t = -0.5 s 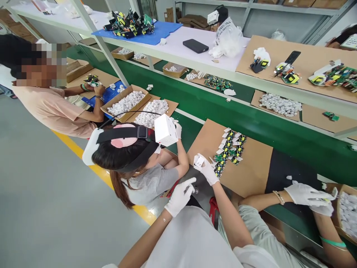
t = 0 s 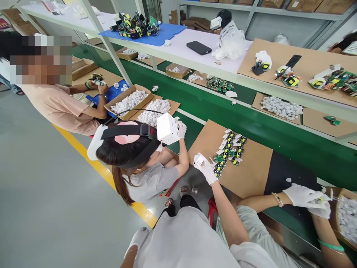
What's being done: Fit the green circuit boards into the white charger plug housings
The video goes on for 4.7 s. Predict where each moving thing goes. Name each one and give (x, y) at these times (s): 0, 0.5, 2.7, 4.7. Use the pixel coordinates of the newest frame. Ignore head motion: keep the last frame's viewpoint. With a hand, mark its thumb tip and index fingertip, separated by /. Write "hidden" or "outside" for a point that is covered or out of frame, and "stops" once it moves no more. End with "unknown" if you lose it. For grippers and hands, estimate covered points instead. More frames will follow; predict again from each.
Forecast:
white charger housing with circuit board: (199, 159) (198, 166) (82, 135) (76, 108)
right hand: (197, 160)/(197, 154) (195, 167)/(197, 161) (76, 132)/(82, 130) (73, 107)/(79, 107)

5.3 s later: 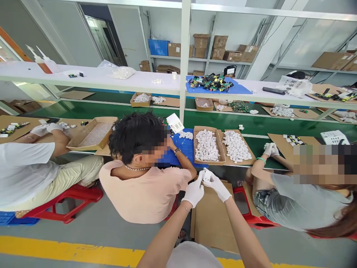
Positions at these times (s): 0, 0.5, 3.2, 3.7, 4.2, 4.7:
white charger housing with circuit board: (206, 176) (207, 180) (44, 155) (61, 139) (65, 140) (66, 142)
left hand: (206, 185)/(203, 178) (207, 190)/(204, 185) (51, 153)/(53, 151) (65, 138)/(65, 136) (68, 139)/(68, 135) (66, 139)/(68, 136)
right hand: (203, 178)/(202, 173) (205, 183)/(204, 175) (39, 146)/(44, 147) (59, 135)/(62, 136) (64, 139)/(67, 139) (66, 142)/(70, 142)

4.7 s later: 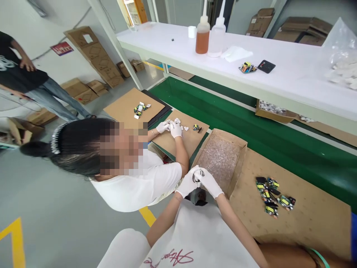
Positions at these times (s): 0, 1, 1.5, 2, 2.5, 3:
white charger housing with circuit board: (197, 176) (195, 182) (198, 191) outside hidden hidden
left hand: (203, 180)/(200, 167) (200, 185)/(195, 172) (194, 192)/(205, 180) (214, 251)/(234, 260) unknown
right hand: (195, 172)/(195, 169) (197, 185)/(194, 175) (201, 180)/(201, 170) outside/(242, 253) unknown

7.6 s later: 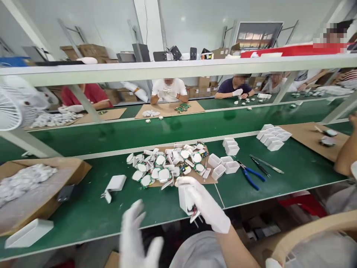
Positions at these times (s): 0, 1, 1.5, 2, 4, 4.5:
white charger housing with circuit board: (187, 199) (223, 190) (217, 178) (214, 167) (215, 172) (215, 169)
left hand: (165, 224)/(150, 200) (219, 197)/(227, 175) (216, 186)/(220, 161) (205, 172)/(216, 152) (213, 181)/(218, 158) (209, 174)/(216, 155)
right hand: (186, 185)/(178, 182) (225, 178)/(221, 164) (221, 163)/(212, 152) (218, 150)/(209, 144) (219, 153)/(211, 147) (212, 162)/(213, 149)

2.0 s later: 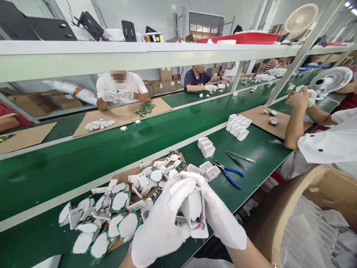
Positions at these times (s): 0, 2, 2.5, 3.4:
white charger housing with circuit board: (195, 211) (199, 217) (197, 206) (195, 211)
left hand: (184, 212)/(193, 184) (198, 221)/(197, 191) (190, 209)/(194, 185) (187, 210)/(194, 191)
right hand: (196, 182)/(182, 172) (199, 191)/(186, 172) (190, 205)/(189, 171) (204, 207)/(196, 207)

